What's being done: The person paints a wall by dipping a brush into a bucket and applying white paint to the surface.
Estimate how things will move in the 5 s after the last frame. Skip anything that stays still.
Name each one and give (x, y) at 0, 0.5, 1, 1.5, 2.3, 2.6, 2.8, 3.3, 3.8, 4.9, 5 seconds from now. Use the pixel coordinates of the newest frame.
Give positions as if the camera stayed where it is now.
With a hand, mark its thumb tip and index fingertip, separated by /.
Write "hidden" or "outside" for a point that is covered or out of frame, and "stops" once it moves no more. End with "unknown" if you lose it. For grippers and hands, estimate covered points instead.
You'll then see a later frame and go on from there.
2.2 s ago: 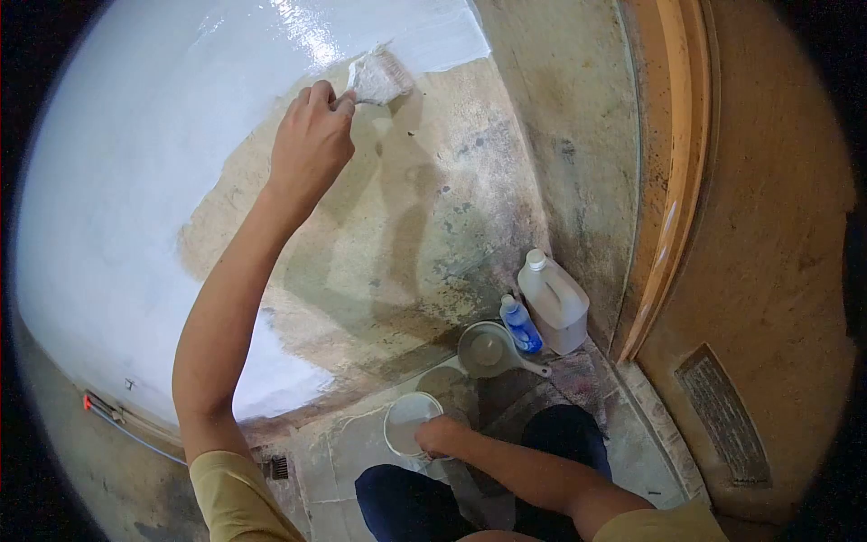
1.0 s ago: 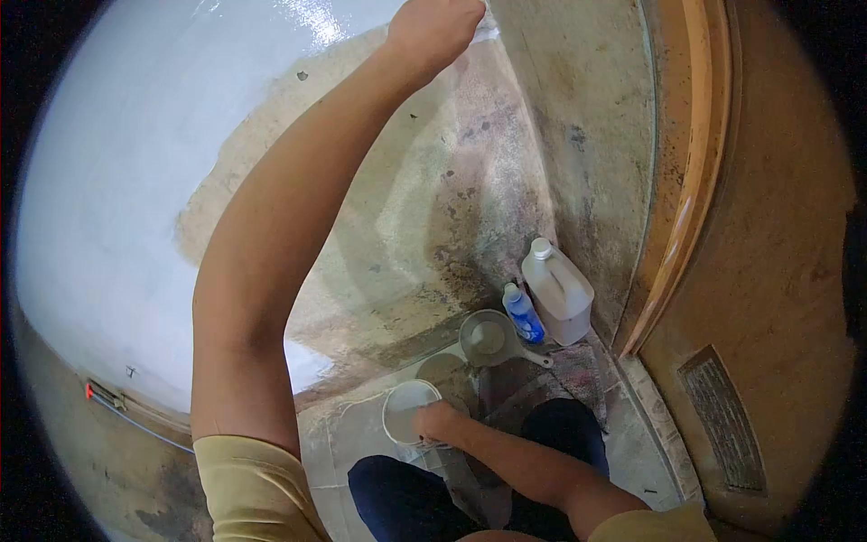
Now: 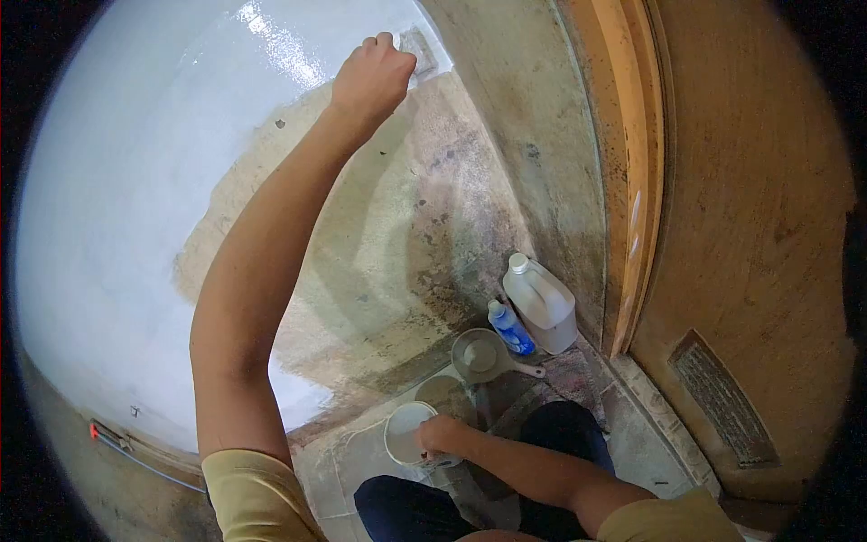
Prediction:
wide paintbrush coated in white paint: (412, 56) (385, 71) (346, 90) (307, 116) (387, 166) (385, 79) (403, 63) (412, 51) (313, 112) (401, 413) (396, 420)
left hand: (395, 67)/(395, 68) (363, 93)/(367, 84) (330, 109)/(327, 113) (281, 147)/(287, 136) (361, 181)/(366, 207) (383, 100)/(363, 117) (389, 76)/(372, 86) (397, 59)/(381, 65) (291, 136)/(280, 144) (382, 409)/(377, 399) (382, 417)/(372, 406)
right hand: (436, 455)/(434, 439) (434, 452)/(434, 442) (438, 451)/(437, 444) (434, 455)/(431, 446) (430, 445)/(428, 434) (433, 450)/(433, 438) (435, 443)/(435, 433) (431, 447)/(429, 433) (432, 452)/(431, 441) (449, 459)/(454, 446) (440, 444)/(440, 428)

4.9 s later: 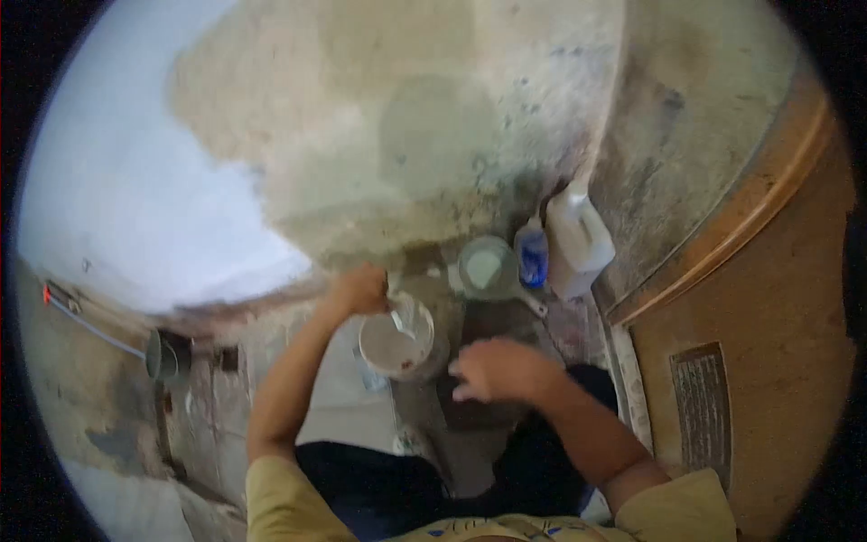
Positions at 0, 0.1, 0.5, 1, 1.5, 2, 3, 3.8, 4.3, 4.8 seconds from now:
wide paintbrush coated in white paint: (402, 313) (392, 319) (383, 305) (384, 316) (398, 330) (388, 320) outside outside outside outside
left hand: (382, 303)/(376, 288) (377, 311)/(367, 294) (371, 285)/(359, 277) (449, 371)/(439, 359) (447, 373)/(447, 369) (441, 355)/(446, 347) (489, 376)/(489, 363) (484, 374)/(481, 360) (484, 375)/(482, 363) (479, 371)/(475, 361)
right hand: (461, 390)/(466, 373) (452, 367)/(453, 346) (376, 307)/(386, 286) (382, 302)/(388, 295) (403, 328)/(404, 323) (394, 304)/(398, 301) (610, 7)/(594, 4) outside outside outside

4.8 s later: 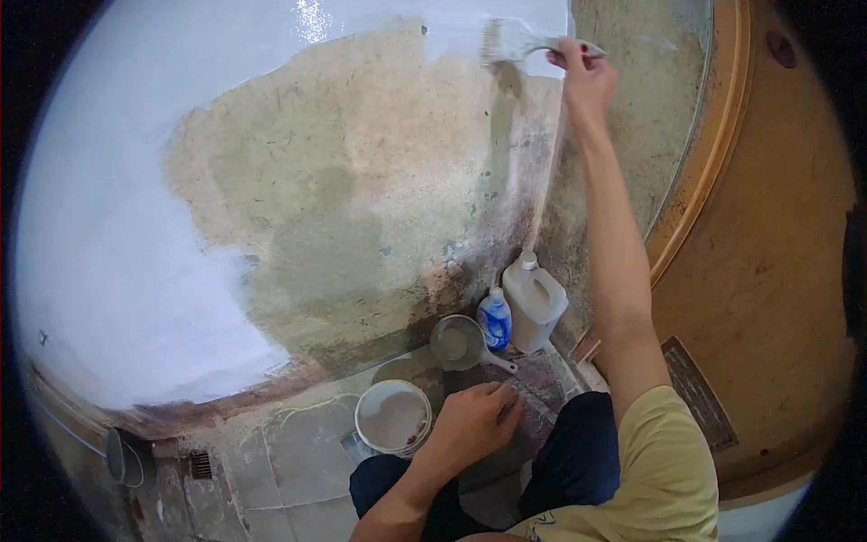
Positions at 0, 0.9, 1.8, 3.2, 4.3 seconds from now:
wide paintbrush coated in white paint: (526, 43) (468, 46) (368, 74) (535, 50) (535, 32)
right hand: (565, 37)/(560, 42) (512, 40)/(506, 43) (386, 72)/(387, 63) (537, 48)/(544, 45) (530, 22)/(540, 23)

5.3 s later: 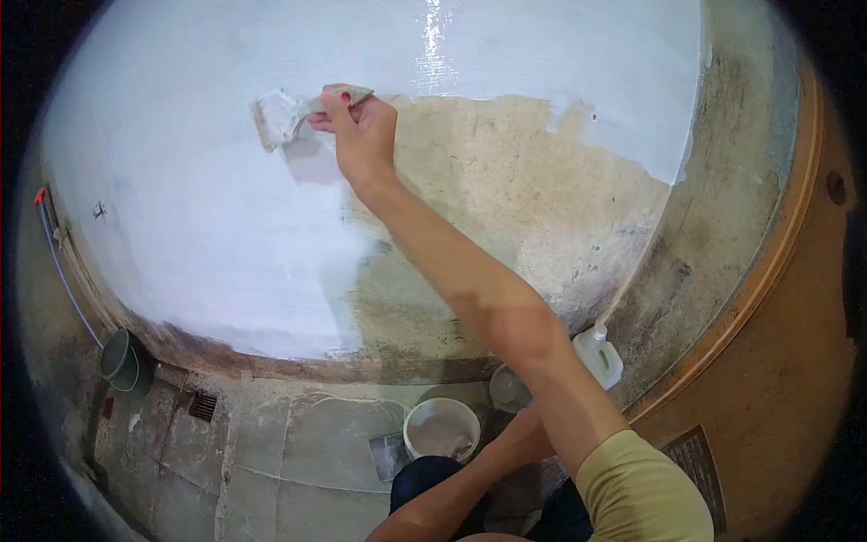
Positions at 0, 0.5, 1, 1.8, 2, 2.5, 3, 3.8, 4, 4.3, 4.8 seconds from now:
wide paintbrush coated in white paint: (298, 112) (355, 73) (520, 69) (742, 194) (729, 230) (744, 217) (489, 186) (345, 40) (365, 40) (430, 34) (607, 57)
left hand: (565, 430)/(572, 413) (564, 421)/(568, 404) (575, 419)/(561, 418) (595, 449)/(578, 448) (594, 462)/(582, 455) (580, 471)/(575, 459) (537, 462)/(528, 454) (563, 468)/(568, 457) stops
right hand: (324, 92)/(320, 95) (387, 48)/(383, 53) (565, 61)/(558, 64) (764, 207)/(753, 212) (749, 238)/(740, 241) (770, 241)/(763, 242) (556, 189)/(543, 195) (377, 18)/(372, 22) (399, 17)/(393, 21) (468, 14)/(460, 17) (650, 61)/(643, 61)

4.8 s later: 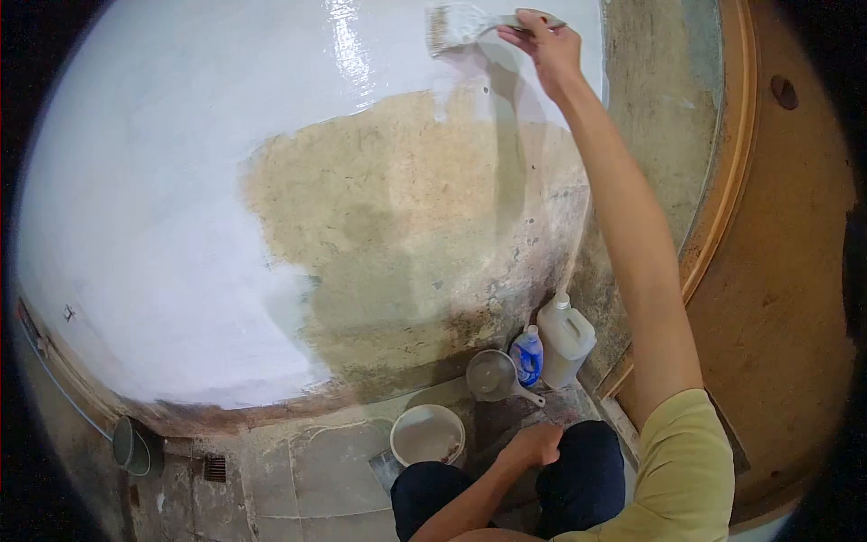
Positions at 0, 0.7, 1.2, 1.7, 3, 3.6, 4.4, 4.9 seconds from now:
wide paintbrush coated in white paint: (477, 24) (608, 47) (287, 96) (239, 94) (505, 2) (631, 41) (382, 341) (414, 411)
left hand: (552, 449)/(551, 439) (556, 446)/(551, 436) (553, 450)/(555, 441) (546, 436)/(555, 418) (542, 451)/(540, 443) (546, 452)/(544, 446) (551, 459)/(550, 453) (548, 476)/(544, 463)
right hand: (524, 13)/(519, 15) (639, 47)/(637, 48) (331, 61)/(330, 62) (269, 63)/(268, 66) outside (660, 39)/(659, 41) (393, 315)/(390, 310) (399, 402)/(405, 393)

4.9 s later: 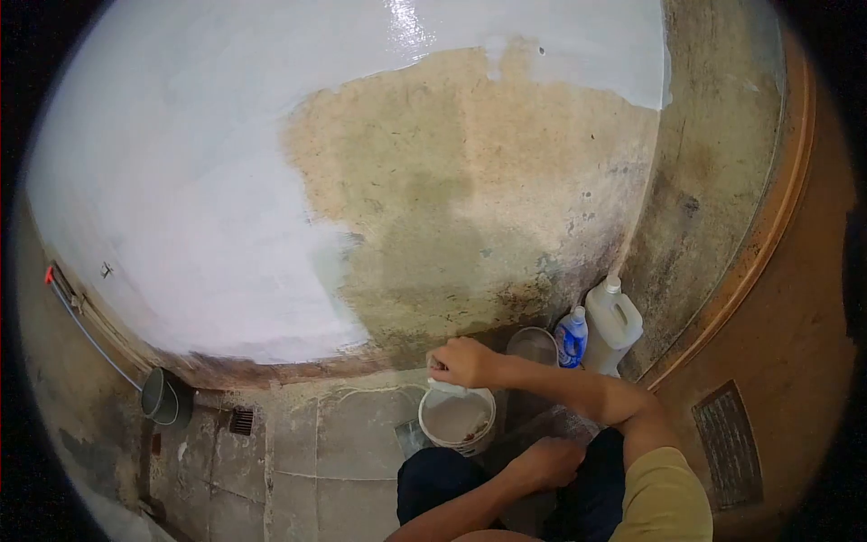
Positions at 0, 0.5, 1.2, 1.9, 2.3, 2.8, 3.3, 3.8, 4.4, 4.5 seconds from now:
wide paintbrush coated in white paint: (444, 382) (456, 381) (460, 377) (464, 364) (490, 329) (494, 332) (491, 348) (455, 393) (462, 405) (460, 407)
left hand: (570, 471)/(570, 457) (533, 437)/(514, 429) (557, 380)/(552, 378) (515, 369)/(504, 379) (257, 198)/(213, 194) (247, 181)/(203, 166) (248, 201)/(210, 178) (566, 407)/(567, 380) (603, 459)/(602, 448) (612, 447)/(612, 434)
right hand: (430, 371)/(438, 363) (458, 380)/(457, 371) (468, 342)/(472, 344) (490, 323)/(488, 329) (524, 293)/(520, 303) (526, 291)/(524, 303) (526, 309)/(522, 320) (486, 354)/(482, 358) (472, 401)/(467, 394) (472, 410)/(463, 402)

